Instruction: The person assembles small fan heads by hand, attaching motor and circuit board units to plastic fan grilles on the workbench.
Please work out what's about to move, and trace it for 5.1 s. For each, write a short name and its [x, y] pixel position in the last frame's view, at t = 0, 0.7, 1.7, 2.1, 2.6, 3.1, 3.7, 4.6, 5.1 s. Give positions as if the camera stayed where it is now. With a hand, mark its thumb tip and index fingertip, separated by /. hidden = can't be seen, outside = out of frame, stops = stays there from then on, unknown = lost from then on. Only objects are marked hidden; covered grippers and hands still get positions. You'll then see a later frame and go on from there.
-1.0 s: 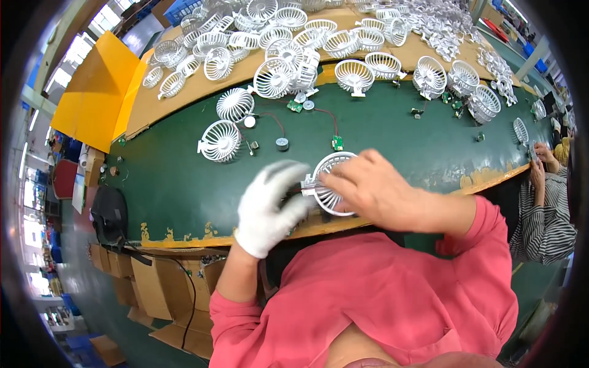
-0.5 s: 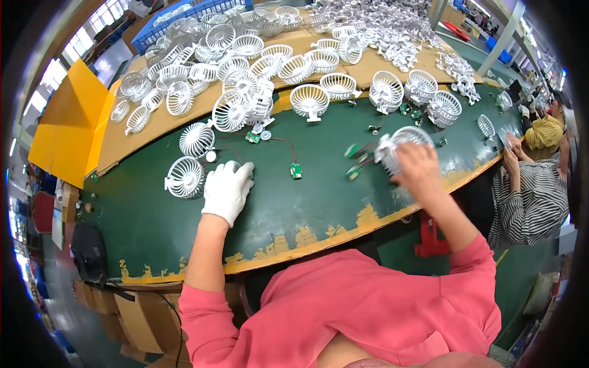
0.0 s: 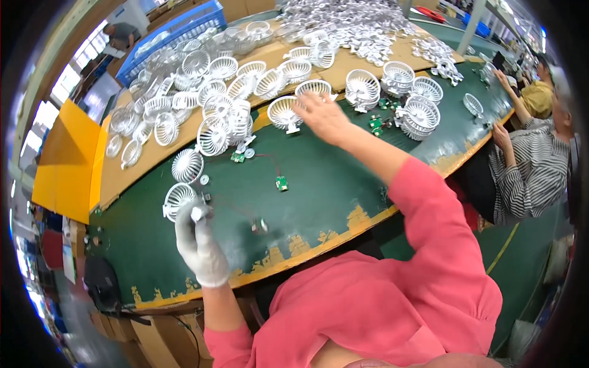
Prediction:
white plastic fan grille: [285, 112] [303, 226] [311, 229] [315, 228] [314, 227] [314, 227] hidden hidden hidden
white plastic fan grille: [314, 90] [314, 90] [314, 90] [314, 90] [313, 92] [329, 171] [306, 229] [302, 228] [299, 230]
motor wired to green circuit board: [199, 213] [264, 249] [257, 255] [254, 257] [254, 257] [254, 257] [254, 257] hidden hidden
motor wired to green circuit board: [276, 167] [276, 167] [276, 167] [276, 167] [281, 167] [271, 188] [233, 240] hidden hidden
left hand: [200, 215]/[200, 200] [270, 250]/[252, 222] [294, 252]/[291, 240] [268, 226]/[263, 209] [266, 156]/[255, 148] [250, 185]/[238, 177] [231, 239]/[225, 214] [297, 256]/[291, 238] [292, 253]/[292, 240]
right hand: [310, 118]/[298, 107] [307, 262]/[294, 238] [316, 236]/[307, 224] [314, 233]/[300, 219] [311, 105]/[315, 100] [336, 163]/[333, 159] [308, 216]/[294, 216] [316, 230]/[309, 222] [318, 235]/[317, 227]

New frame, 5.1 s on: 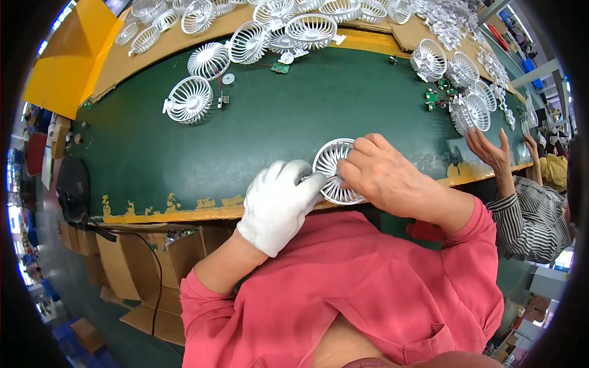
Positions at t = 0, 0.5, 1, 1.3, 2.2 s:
motor wired to green circuit board: [225, 90] [225, 90] [225, 90] [225, 90] [239, 85]
white plastic fan grille: [311, 30] [311, 30] [311, 30] [311, 30] [347, 58]
left hand: [314, 195]/[320, 180] [310, 194]/[323, 179] [313, 199]/[321, 184] [300, 172]/[300, 147] [234, 83]/[227, 62]
right hand: [348, 184]/[353, 175] [350, 185]/[354, 176] [347, 188]/[338, 165] [347, 171]/[335, 144] [362, 83]/[354, 67]

